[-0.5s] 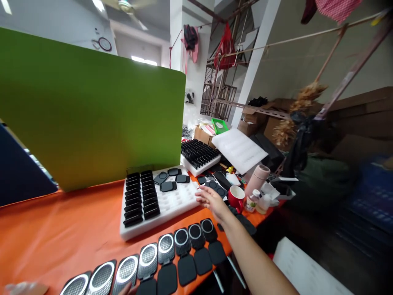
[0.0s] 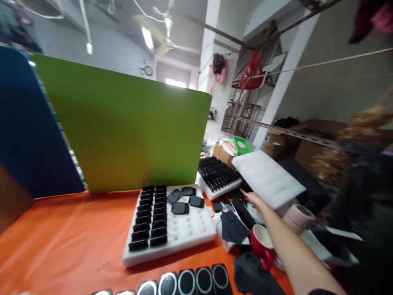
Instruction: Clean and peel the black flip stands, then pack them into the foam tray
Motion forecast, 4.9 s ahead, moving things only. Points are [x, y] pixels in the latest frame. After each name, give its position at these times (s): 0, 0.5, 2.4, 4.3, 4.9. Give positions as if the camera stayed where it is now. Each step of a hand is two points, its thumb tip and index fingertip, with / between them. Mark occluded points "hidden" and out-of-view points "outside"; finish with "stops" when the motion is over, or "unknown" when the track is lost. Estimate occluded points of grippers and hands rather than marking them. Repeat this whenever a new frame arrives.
folded black flip stand: [180, 208] [180, 208] hidden hidden [173, 186]
right hand: [244, 186]/[246, 186] [187, 206]/[185, 202] unknown

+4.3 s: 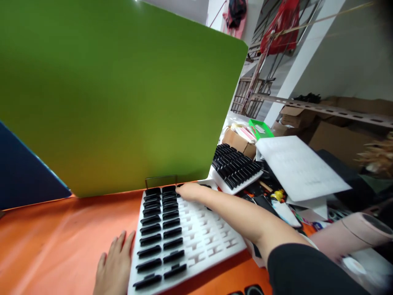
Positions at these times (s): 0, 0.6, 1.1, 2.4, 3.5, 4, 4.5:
folded black flip stand: hidden [201, 191] [184, 197] stops
folded black flip stand: [214, 206] [214, 206] [214, 206] [210, 214] [183, 205] [187, 204] [187, 204]
small white glue bottle: outside outside outside outside outside outside [87, 281]
left hand: [132, 256]/[132, 236] [133, 256]/[131, 236] [134, 255]/[132, 236] [132, 255]/[131, 236] [132, 253]/[132, 238] outside [100, 293]/[92, 278]

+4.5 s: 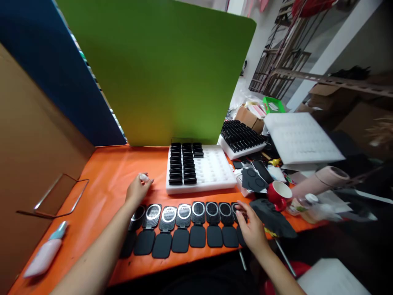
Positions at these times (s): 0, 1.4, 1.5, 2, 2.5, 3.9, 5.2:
small white glue bottle: [144, 179] [155, 175] stops
adhesive pad backing sheet: [253, 180] [248, 179] [250, 180] [200, 214] [198, 226] [252, 249] [250, 247]
black adhesive pad with ring: hidden hidden hidden [207, 207] [210, 229] [241, 210] [240, 210]
black adhesive pad with ring: hidden hidden hidden [191, 214] [193, 223] hidden hidden
right hand: [239, 213]/[238, 203] [251, 179]/[252, 179] [251, 179]/[252, 179] [217, 228]/[207, 218] [214, 226]/[207, 225] [248, 214]/[249, 215] [246, 214]/[247, 216]

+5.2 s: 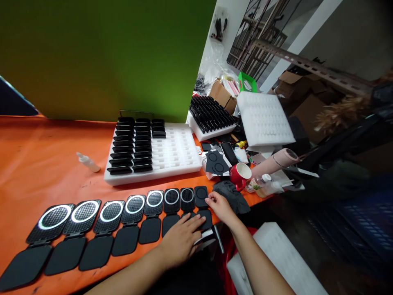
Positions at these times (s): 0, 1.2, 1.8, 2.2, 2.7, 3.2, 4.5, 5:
adhesive pad backing sheet: [205, 236] [192, 231] [175, 252] [187, 258] [187, 244] [187, 242] [187, 242] [191, 245]
black adhesive pad with ring: hidden [186, 214] [189, 231] [200, 199] [185, 201] stops
left hand: [200, 244]/[204, 238] [194, 227]/[195, 221] [180, 237]/[185, 233] [183, 247]/[184, 248] [183, 240]/[188, 237] [182, 239]/[188, 237] [181, 239]/[190, 235] [187, 230]/[189, 231]
right hand: [207, 199]/[208, 201] [194, 229]/[189, 214] [194, 227]/[193, 233] [213, 202]/[210, 194] [193, 202]/[195, 203] [193, 200]/[195, 202] [189, 197]/[193, 199] [211, 170]/[217, 161]

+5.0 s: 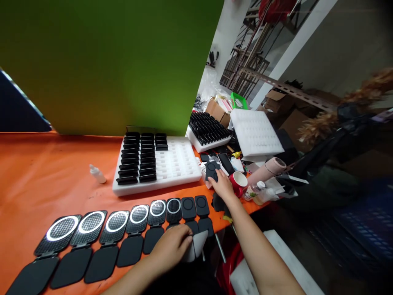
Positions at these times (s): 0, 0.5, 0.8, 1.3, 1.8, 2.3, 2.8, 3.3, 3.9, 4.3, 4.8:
adhesive pad backing sheet: [196, 245] [185, 176] stops
adhesive pad backing sheet: [212, 171] [212, 170] [210, 170] [187, 184] [182, 208] [184, 243] [184, 243] [185, 244] [186, 243] [186, 243] [175, 229]
black adhesive pad with ring: hidden hidden hidden [186, 175] [191, 194] [185, 219] [174, 210] stops
left hand: [191, 236]/[193, 238] [187, 191]/[186, 183] [191, 203]/[193, 197] [189, 187]/[192, 179] [179, 212]/[182, 215] [174, 246]/[181, 243] [175, 252]/[182, 245] [174, 251]/[182, 243] [175, 250]/[182, 243] [174, 250]/[182, 242] [171, 234]/[173, 241]
right hand: [211, 179]/[216, 170] [213, 176]/[215, 174] [208, 173]/[211, 171] [194, 180]/[189, 179] [195, 186]/[191, 187] [188, 219]/[186, 216] [178, 209]/[180, 210] [178, 210]/[180, 211] [178, 210]/[179, 212] [177, 209]/[178, 211] [176, 217]/[175, 219]

